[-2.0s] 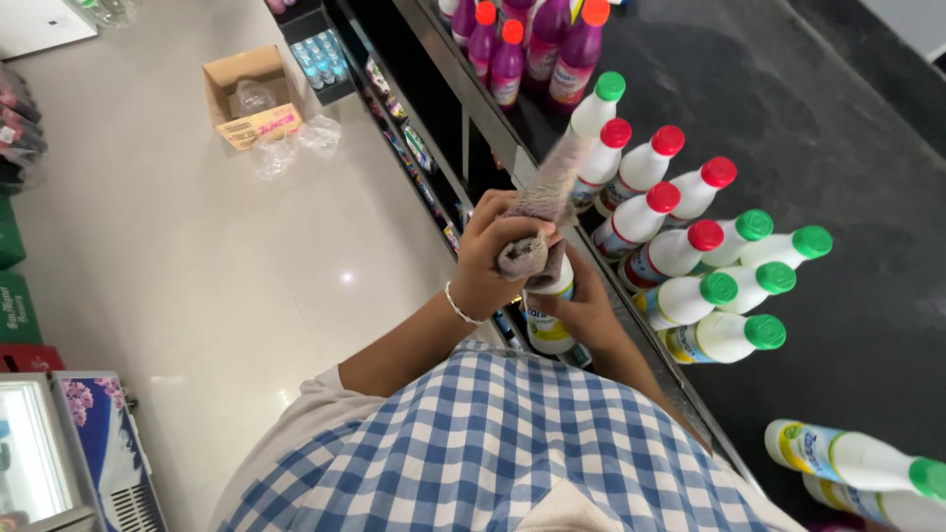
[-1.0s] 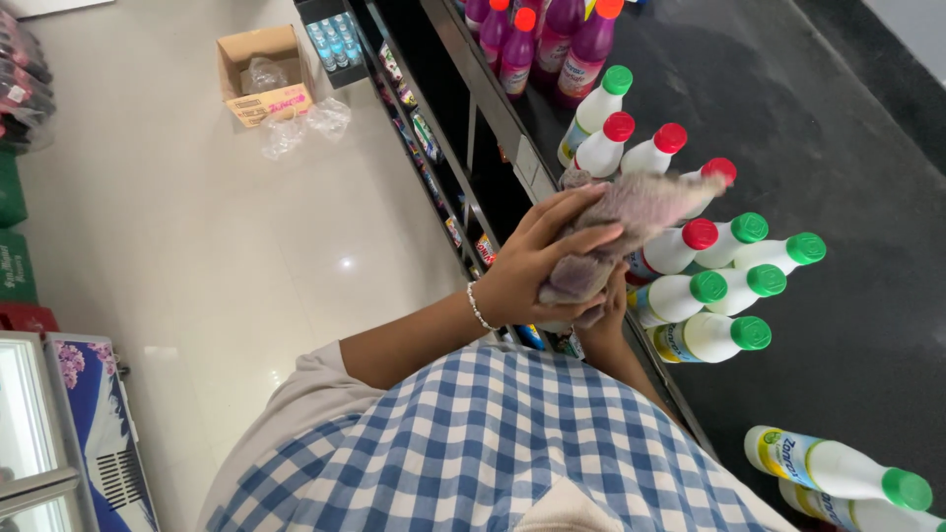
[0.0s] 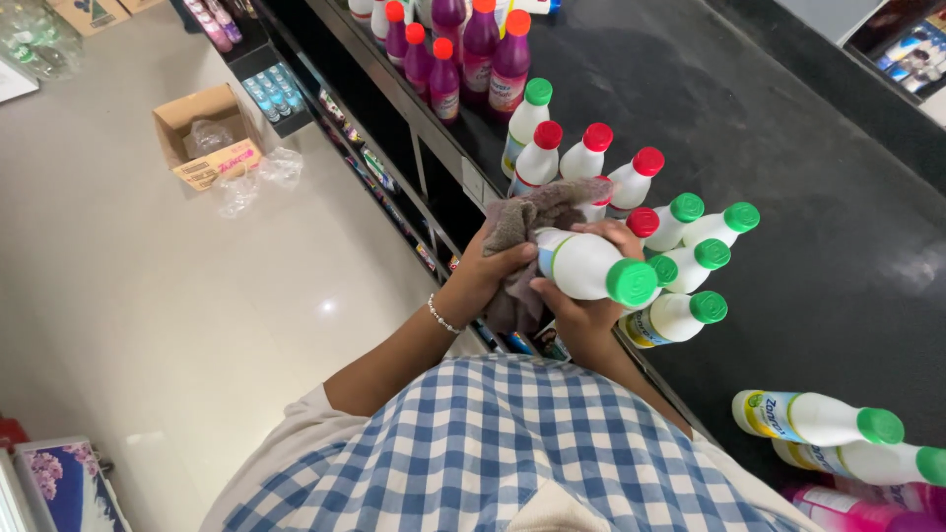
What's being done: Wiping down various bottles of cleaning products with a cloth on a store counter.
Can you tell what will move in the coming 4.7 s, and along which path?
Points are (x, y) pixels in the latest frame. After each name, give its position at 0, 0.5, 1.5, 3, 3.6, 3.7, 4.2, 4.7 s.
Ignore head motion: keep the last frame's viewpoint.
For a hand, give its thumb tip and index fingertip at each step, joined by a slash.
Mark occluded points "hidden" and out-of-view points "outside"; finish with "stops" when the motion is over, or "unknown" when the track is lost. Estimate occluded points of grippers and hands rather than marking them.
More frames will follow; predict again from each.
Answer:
gray-pink cleaning cloth: (523, 236) (539, 232) (673, 239) (833, 339) (861, 414) (858, 416) (894, 378) (790, 340)
white bleach bottle with green cap: (579, 265) (636, 243) (734, 376) hidden hidden hidden hidden hidden
white bleach bottle with green cap: (806, 418) (806, 418) (806, 418) (806, 418) (814, 411) (811, 413) (792, 425) (635, 404)
left hand: (529, 249)/(532, 207) (557, 251)/(538, 203) (672, 273)/(682, 224) (772, 378)/(847, 330) (825, 430)/(883, 428) (824, 432)/(885, 429) (853, 386)/(911, 331) (820, 373)/(841, 354)
right hand: (525, 283)/(593, 233) (645, 275)/(640, 205) (771, 404)/(737, 336) (818, 394)/(813, 367) (843, 415)/outside (853, 410)/outside (850, 413)/(939, 431) (719, 415)/(685, 351)

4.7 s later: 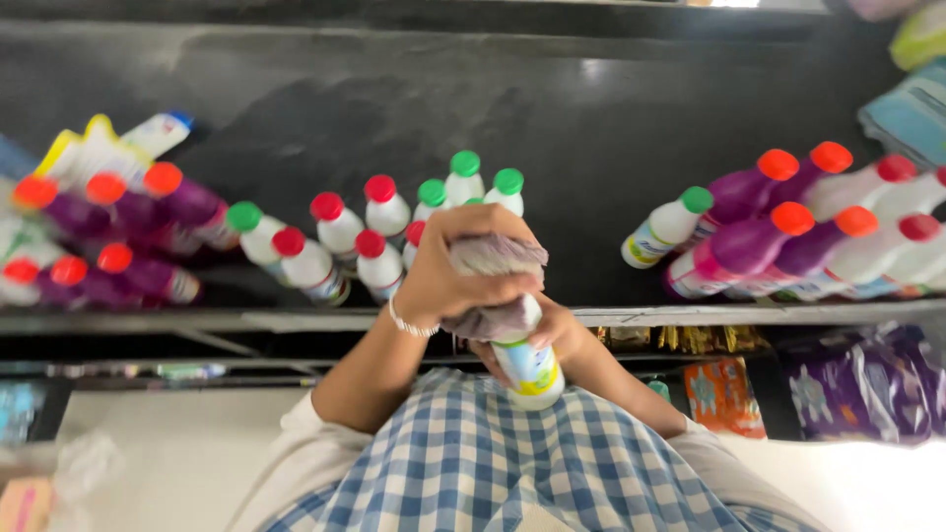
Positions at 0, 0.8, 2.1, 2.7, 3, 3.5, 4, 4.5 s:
gray-pink cleaning cloth: (495, 278) (431, 309) (491, 276) (648, 299) (630, 281) (516, 268) (333, 371) (190, 466)
white bleach bottle with green cap: (523, 352) (549, 243) (539, 228) (523, 228) stops
white bleach bottle with green cap: (664, 229) (664, 229) (664, 229) (664, 229) (670, 220) (675, 246) (428, 369) (336, 396)
left hand: (528, 282)/(528, 255) (473, 354)/(429, 279) (502, 309)/(474, 246) (637, 328)/(648, 272) (625, 317)/(630, 260) (520, 297)/(498, 223) (375, 387)/(329, 330) (207, 447)/(158, 442)
right hand: (529, 349)/(476, 325) (588, 267)/(533, 219) (570, 228)/(553, 202) (658, 251)/(727, 213) (654, 214)/(734, 184) (687, 224)/(693, 210) (371, 397)/(338, 346) (347, 470)/(299, 429)

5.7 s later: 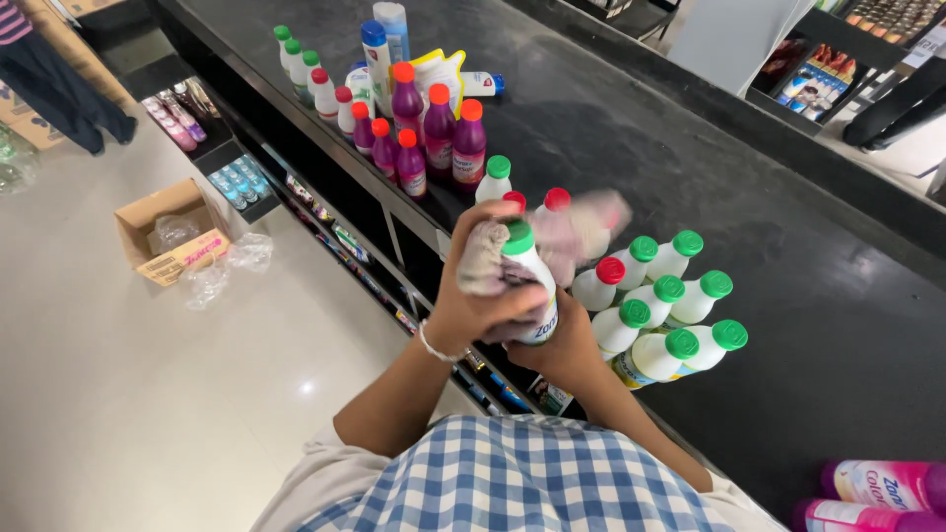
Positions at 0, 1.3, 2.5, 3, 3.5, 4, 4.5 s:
gray-pink cleaning cloth: (525, 251) (522, 287) (498, 281) (668, 353) (689, 281) (784, 410) (884, 506)
white bleach bottle with green cap: (529, 288) (555, 296) (537, 301) (776, 383) (842, 396) (749, 348) (744, 350)
left hand: (539, 297)/(507, 211) (570, 336)/(530, 240) (527, 280)/(503, 226) (694, 399)/(708, 310) (691, 283)/(698, 227) (775, 430)/(818, 374) (866, 521)/(922, 480)
right hand: (508, 348)/(515, 292) (590, 313)/(555, 283) (551, 333)/(546, 291) (725, 399)/(788, 344) (824, 385)/(881, 386) (815, 373)/(762, 348) outside

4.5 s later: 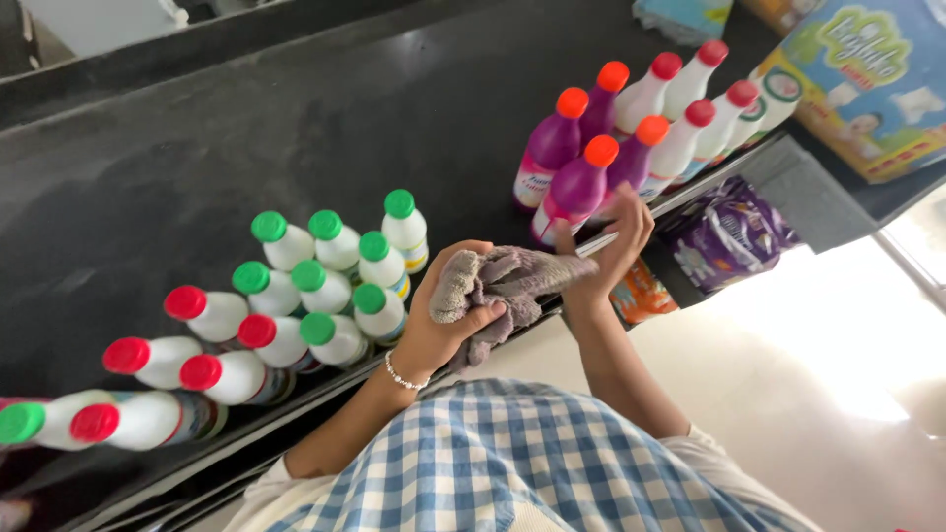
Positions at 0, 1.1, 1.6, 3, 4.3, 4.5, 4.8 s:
gray-pink cleaning cloth: (495, 288) outside outside outside outside outside (42, 521)
large purple bottle with orange cap: (573, 195) (285, 419) outside outside (251, 489) (201, 500) (141, 385)
left hand: (501, 308)/(486, 250) outside outside outside outside outside (172, 523)/outside
right hand: (561, 223)/(605, 206) outside/(169, 483) outside outside (207, 489)/(204, 521) outside/(125, 516) (200, 450)/(145, 455)

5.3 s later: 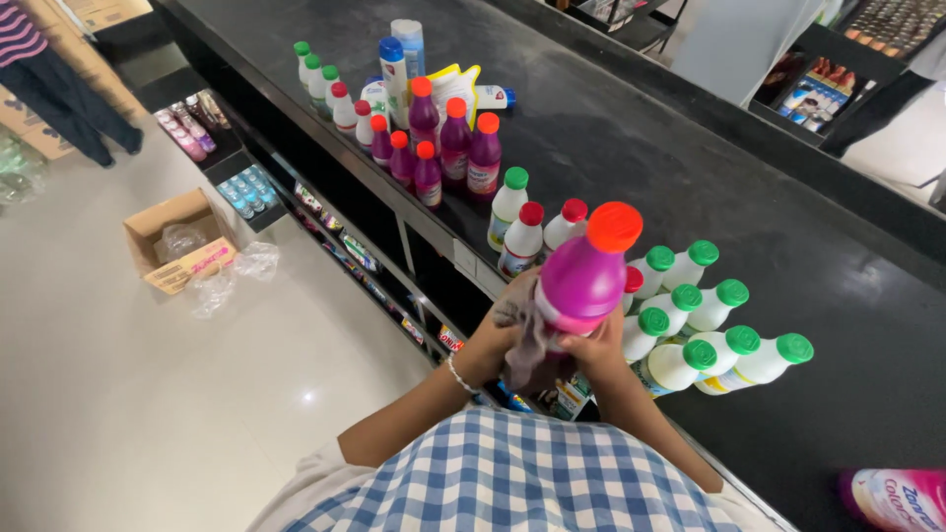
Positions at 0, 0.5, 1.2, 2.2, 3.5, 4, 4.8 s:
gray-pink cleaning cloth: (525, 332) (515, 296) (693, 346) (627, 305) (497, 317) (544, 328) (555, 318)
large purple bottle with orange cap: (579, 284) (585, 288) (719, 436) (752, 406) stops
left hand: (543, 324)/(545, 268) (525, 330)/(520, 259) (672, 359)/(696, 305) (627, 319)/(630, 270) (466, 346)/(475, 314) (510, 345)/(533, 303) (545, 323)/(549, 303)
right hand: (563, 341)/(578, 263) (544, 327)/(563, 264) (724, 470)/(777, 396) (769, 439)/(830, 436) (509, 319)/(525, 283) (596, 309)/(606, 280) (580, 309)/(602, 262)

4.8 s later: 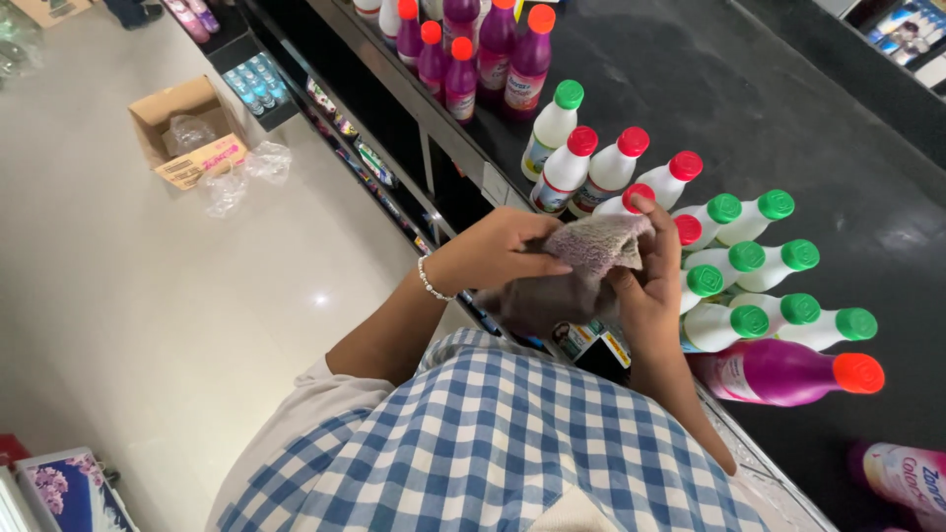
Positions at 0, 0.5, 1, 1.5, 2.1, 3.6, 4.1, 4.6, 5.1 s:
gray-pink cleaning cloth: (576, 266) (556, 232) (673, 280) (875, 460) outside (604, 283) (609, 220) (561, 232) (574, 226)
large purple bottle with orange cap: outside outside outside outside outside hidden (546, 295) (537, 306) (530, 311)
left hand: (564, 273)/(571, 249) (536, 194)/(548, 158) (627, 221)/(618, 157) (856, 468)/outside outside (611, 260)/(629, 214) (591, 234)/(612, 210) (564, 226)/(553, 182) (570, 218)/(575, 176)
right hand: (606, 257)/(639, 206) (554, 307)/(582, 232) (673, 323)/(704, 288) (874, 517)/(902, 473) outside (571, 320)/(611, 226) (554, 280)/(558, 224) (538, 311)/(542, 244) (559, 296)/(568, 243)

